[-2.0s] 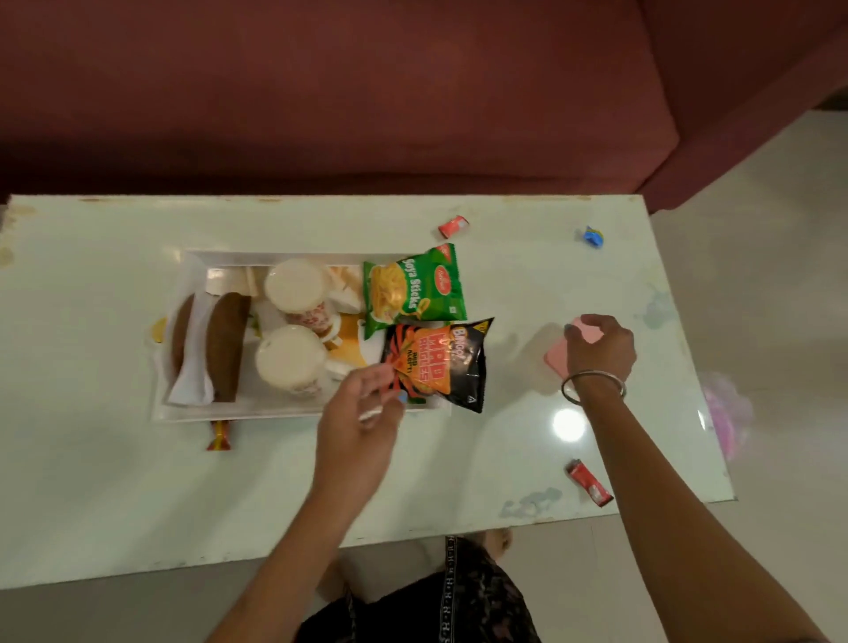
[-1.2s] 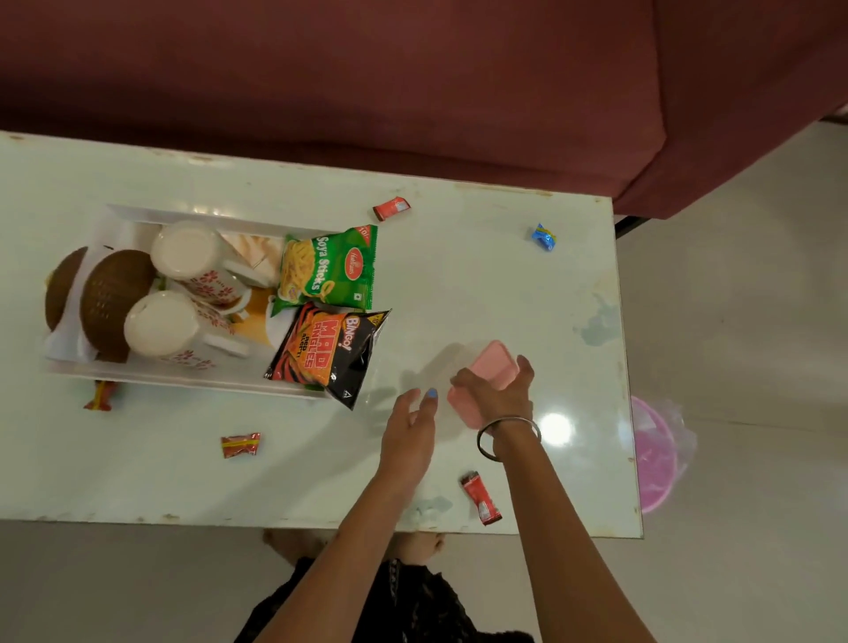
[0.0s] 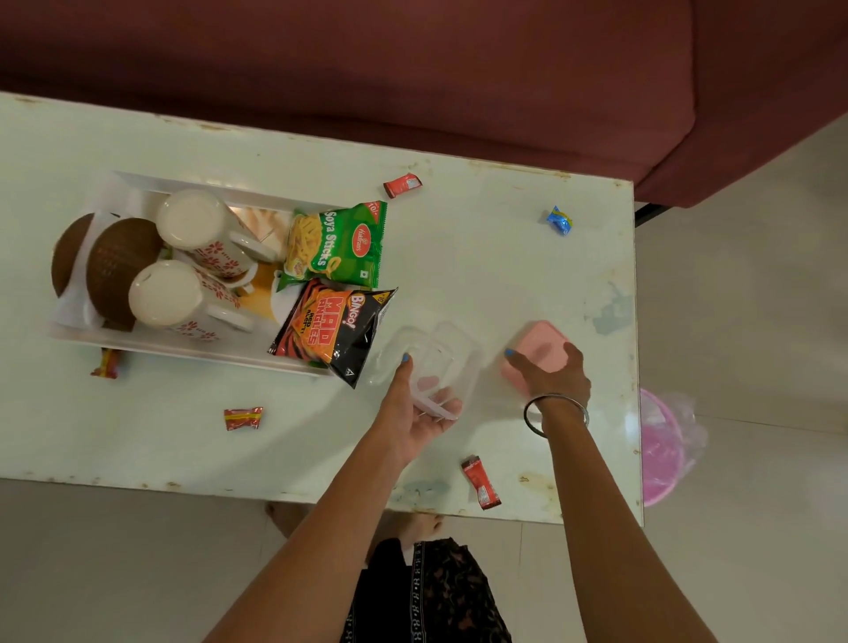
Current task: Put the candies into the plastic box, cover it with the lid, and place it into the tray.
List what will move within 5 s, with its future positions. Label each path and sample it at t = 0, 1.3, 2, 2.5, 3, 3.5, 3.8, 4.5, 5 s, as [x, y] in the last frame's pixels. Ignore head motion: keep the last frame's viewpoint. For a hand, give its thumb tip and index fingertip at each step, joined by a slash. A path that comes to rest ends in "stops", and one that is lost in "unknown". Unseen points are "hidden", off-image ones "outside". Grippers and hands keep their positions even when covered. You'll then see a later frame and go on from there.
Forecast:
long red wrapped candy: [481, 483] [410, 457] [363, 437] [375, 442] [436, 429] [467, 363] [453, 349] stops
orange-brown wrapped candy: [242, 418] hidden [127, 381] [184, 402] [409, 423] [421, 386] [429, 364] [440, 368] [440, 368]
blue wrapped candy: [559, 221] [559, 221] [559, 221] [559, 221] [559, 221] [559, 221] [559, 221] [551, 221] [498, 299]
left hand: [413, 356]/[443, 383] [247, 436]/[250, 397] [138, 384]/[135, 383] [203, 420]/[202, 414] [417, 424]/[414, 425] [447, 355]/[445, 352] [438, 361]/[438, 349] [441, 385]/[444, 369] [432, 384]/[437, 370]
right hand: [508, 353]/[561, 348] [402, 457]/[399, 451] [357, 443]/[357, 431] [372, 446]/[367, 439] [430, 436]/[434, 435] [475, 371]/[467, 356] [504, 327]/[502, 312] [513, 281]/[540, 225] [538, 294]/[530, 290]

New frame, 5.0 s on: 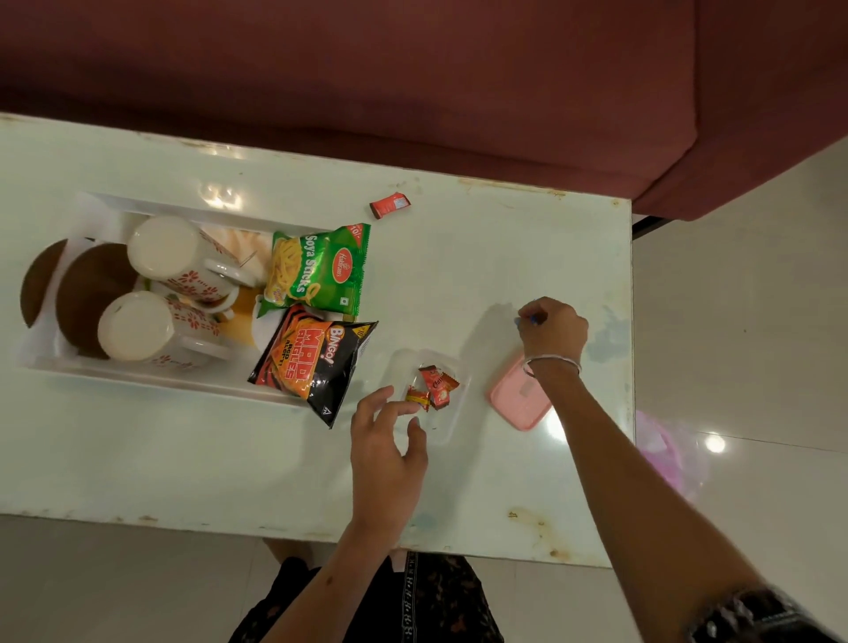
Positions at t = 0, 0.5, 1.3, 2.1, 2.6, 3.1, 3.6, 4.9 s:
pink lid: [522, 395] [522, 395] [522, 395] [522, 395] [528, 375] [466, 386] [436, 385] [440, 393]
red wrapped candy: [390, 206] [390, 206] [400, 202] [447, 376] [438, 393] hidden hidden hidden
blue wrapped candy: [487, 326] [425, 416] [425, 416] [425, 416] [425, 416] [425, 416] hidden hidden
left hand: [413, 421]/[419, 407] [405, 377]/[416, 362] [396, 251]/[395, 210] [452, 381]/[447, 370] [406, 410]/[404, 372] [392, 415]/[404, 387] [398, 409]/[409, 386] [423, 434]/[420, 341]
right hand: [529, 321]/[521, 316] [447, 401]/[462, 377] [470, 402]/[487, 373] [512, 381]/[508, 372] [491, 378]/[546, 372] [436, 391]/[498, 361] [409, 406]/[467, 364] [436, 446]/[462, 352]

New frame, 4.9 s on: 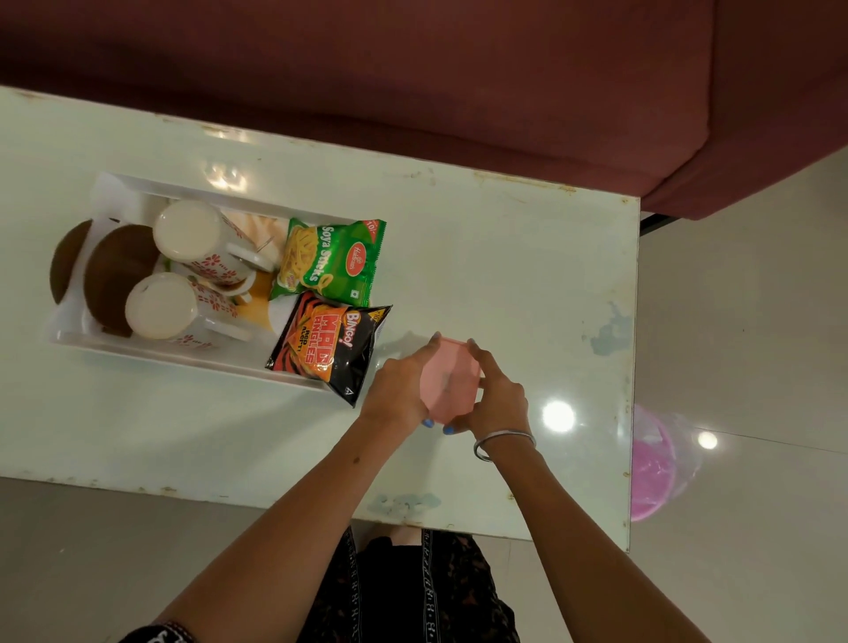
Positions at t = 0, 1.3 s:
pink lid: [449, 381] [387, 330]
left hand: [432, 418]/[431, 330] [218, 472]/[241, 437]
right hand: [444, 429]/[471, 342] [410, 352]/[417, 341]

